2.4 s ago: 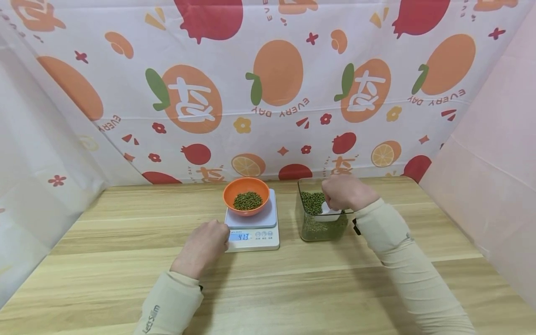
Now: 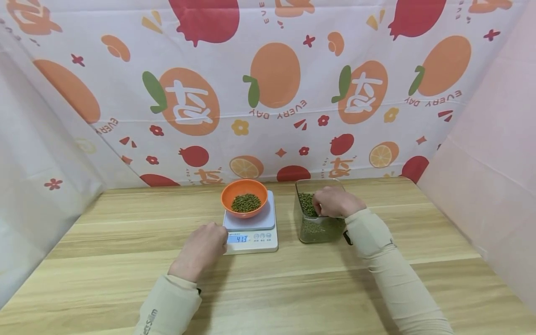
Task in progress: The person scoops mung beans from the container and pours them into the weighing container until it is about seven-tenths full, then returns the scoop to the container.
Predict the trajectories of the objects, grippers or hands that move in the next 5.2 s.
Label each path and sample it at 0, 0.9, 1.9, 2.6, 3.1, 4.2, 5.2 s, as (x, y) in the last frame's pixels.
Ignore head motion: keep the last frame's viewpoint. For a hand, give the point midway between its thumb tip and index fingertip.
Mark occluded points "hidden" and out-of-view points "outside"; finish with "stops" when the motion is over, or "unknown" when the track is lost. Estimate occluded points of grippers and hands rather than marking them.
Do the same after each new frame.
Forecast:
white plastic scoop: (314, 212) (313, 207) (311, 203) (312, 200) (314, 197) (317, 191) (321, 183)
right hand: (310, 213) (312, 210) (313, 206) (317, 203) (318, 202) (325, 200) (324, 196)

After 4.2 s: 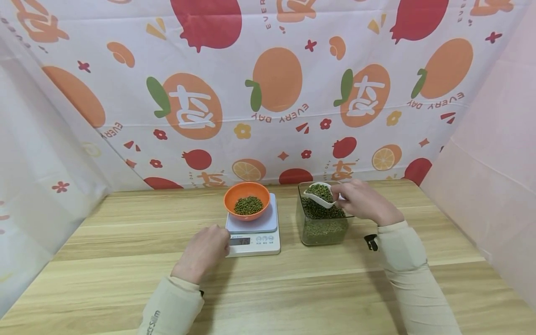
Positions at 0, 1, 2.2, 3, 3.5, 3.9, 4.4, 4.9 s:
white plastic scoop: (319, 195) (323, 187) (312, 186) (296, 184) (286, 183) (280, 186) (273, 190) (270, 192)
right hand: (327, 203) (326, 199) (317, 197) (303, 193) (293, 192) (284, 194) (275, 198) (271, 199)

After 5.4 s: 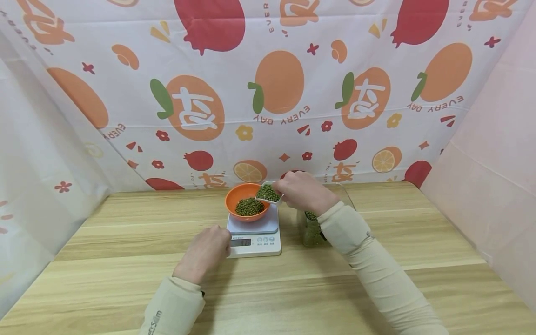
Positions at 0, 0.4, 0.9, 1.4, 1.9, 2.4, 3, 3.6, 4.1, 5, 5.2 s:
white plastic scoop: (270, 192) (269, 191) (269, 189) (268, 188) (267, 187) (266, 187) (267, 188) (270, 183) (277, 183) (287, 178) (292, 178)
right hand: (269, 199) (268, 195) (268, 188) (269, 187) (268, 186) (268, 186) (268, 186) (271, 185) (280, 186) (290, 185) (294, 184)

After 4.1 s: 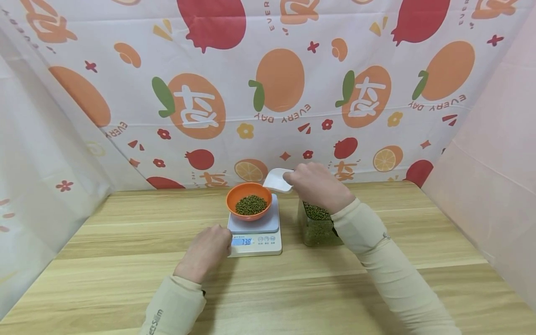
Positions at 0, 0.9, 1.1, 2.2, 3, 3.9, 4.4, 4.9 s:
white plastic scoop: (278, 181) (288, 176) (293, 175) (309, 179) (319, 185) (324, 195) (326, 199) (326, 204)
right hand: (280, 184) (290, 182) (294, 182) (312, 185) (323, 189) (323, 197) stops

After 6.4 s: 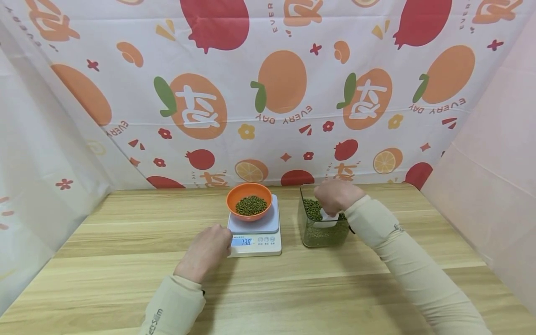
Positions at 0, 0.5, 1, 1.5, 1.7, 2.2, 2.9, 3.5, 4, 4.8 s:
white plastic scoop: (328, 218) (326, 218) (324, 219) (322, 218) (319, 217) (318, 216) (315, 214) (315, 211) (315, 209) (317, 203)
right hand: (319, 207) (320, 209) (321, 211) (318, 213) (316, 213) (313, 215) (313, 217) (312, 217) (315, 214) (320, 208)

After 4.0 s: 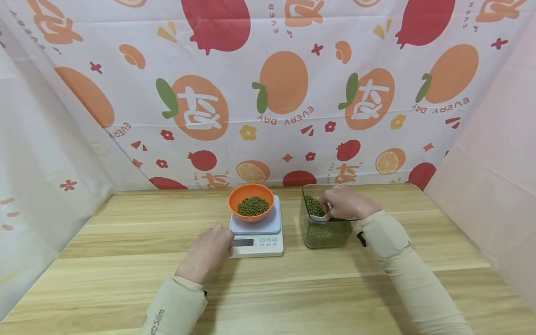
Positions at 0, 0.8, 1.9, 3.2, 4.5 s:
white plastic scoop: (317, 209) (319, 204) (320, 199) (323, 196) (323, 187)
right hand: (317, 214) (322, 208) (322, 206) (330, 204) (330, 199)

